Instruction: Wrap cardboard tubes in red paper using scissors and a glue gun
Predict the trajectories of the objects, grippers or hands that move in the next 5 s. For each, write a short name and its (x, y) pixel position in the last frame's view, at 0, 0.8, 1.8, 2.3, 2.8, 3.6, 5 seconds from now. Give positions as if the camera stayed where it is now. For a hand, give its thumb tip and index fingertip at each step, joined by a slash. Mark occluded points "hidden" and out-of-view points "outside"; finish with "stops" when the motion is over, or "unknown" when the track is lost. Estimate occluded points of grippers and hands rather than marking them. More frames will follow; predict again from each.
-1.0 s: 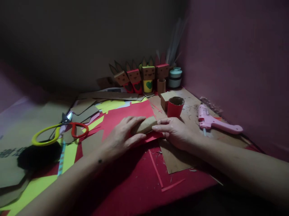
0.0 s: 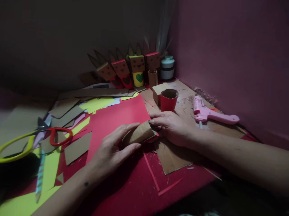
red paper sheet: (118, 118) (118, 118) (124, 121) (124, 121) (124, 120) (123, 112) (117, 70)
brown cardboard tube: (140, 133) (141, 134) (149, 132) (147, 134) (146, 137) (146, 133) (155, 103)
scissors with red and yellow handles: (40, 136) (40, 136) (40, 136) (40, 136) (40, 136) (40, 136) (63, 133)
left hand: (140, 142)/(140, 126) (140, 143)/(139, 124) (143, 142)/(150, 127) (143, 144)/(149, 131) (142, 146)/(150, 131) (114, 137)/(107, 119) (51, 125)/(44, 122)
right hand: (148, 126)/(152, 125) (150, 129)/(153, 128) (153, 131)/(157, 125) (153, 133)/(154, 126) (153, 138)/(146, 131) (148, 132)/(140, 122) (152, 100)/(149, 90)

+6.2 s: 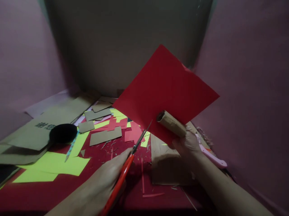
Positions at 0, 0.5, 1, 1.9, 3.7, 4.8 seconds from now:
red paper sheet: (165, 95) (162, 98) (162, 99) (157, 103) (144, 111) (144, 105)
brown cardboard tube: (172, 124) (171, 125) (171, 125) (169, 127) (164, 133) (161, 126)
scissors with red and yellow handles: (129, 162) (136, 158) (137, 157) (138, 158) (136, 163) hidden
left hand: (146, 163)/(146, 156) (148, 165)/(148, 157) (140, 156)/(143, 163) (139, 154)/(141, 167) (131, 156)/(133, 175) unknown
right hand: (177, 122)/(178, 114) (174, 123)/(176, 115) (174, 121)/(174, 114) (171, 127)/(172, 118) (167, 125)/(163, 120) (159, 123)/(156, 117)

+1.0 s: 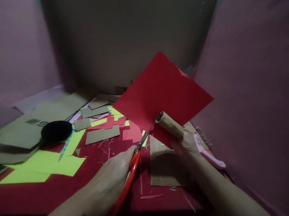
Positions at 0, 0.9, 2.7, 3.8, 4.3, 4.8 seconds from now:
red paper sheet: (163, 98) (157, 101) (144, 110) (144, 103) (150, 116) (156, 117)
brown cardboard tube: (171, 125) (169, 126) (164, 132) (161, 126) (159, 131) (156, 134)
scissors with red and yellow handles: (136, 157) (136, 159) (133, 163) hidden (86, 157) (86, 157)
left hand: (139, 157)/(142, 164) (138, 154)/(140, 167) (129, 156)/(131, 176) unknown
right hand: (174, 121)/(174, 114) (171, 126)/(172, 118) (168, 125)/(163, 119) (159, 122)/(156, 117) (159, 129)/(157, 124) (161, 131)/(160, 128)

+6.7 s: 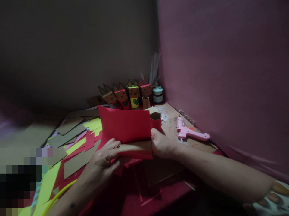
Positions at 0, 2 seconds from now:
red paper sheet: (126, 127) (113, 141)
brown cardboard tube: (135, 149) (147, 139)
left hand: (126, 153)/(135, 155) (83, 127)/(82, 118)
right hand: (134, 144)/(134, 148) (146, 130)/(138, 130)

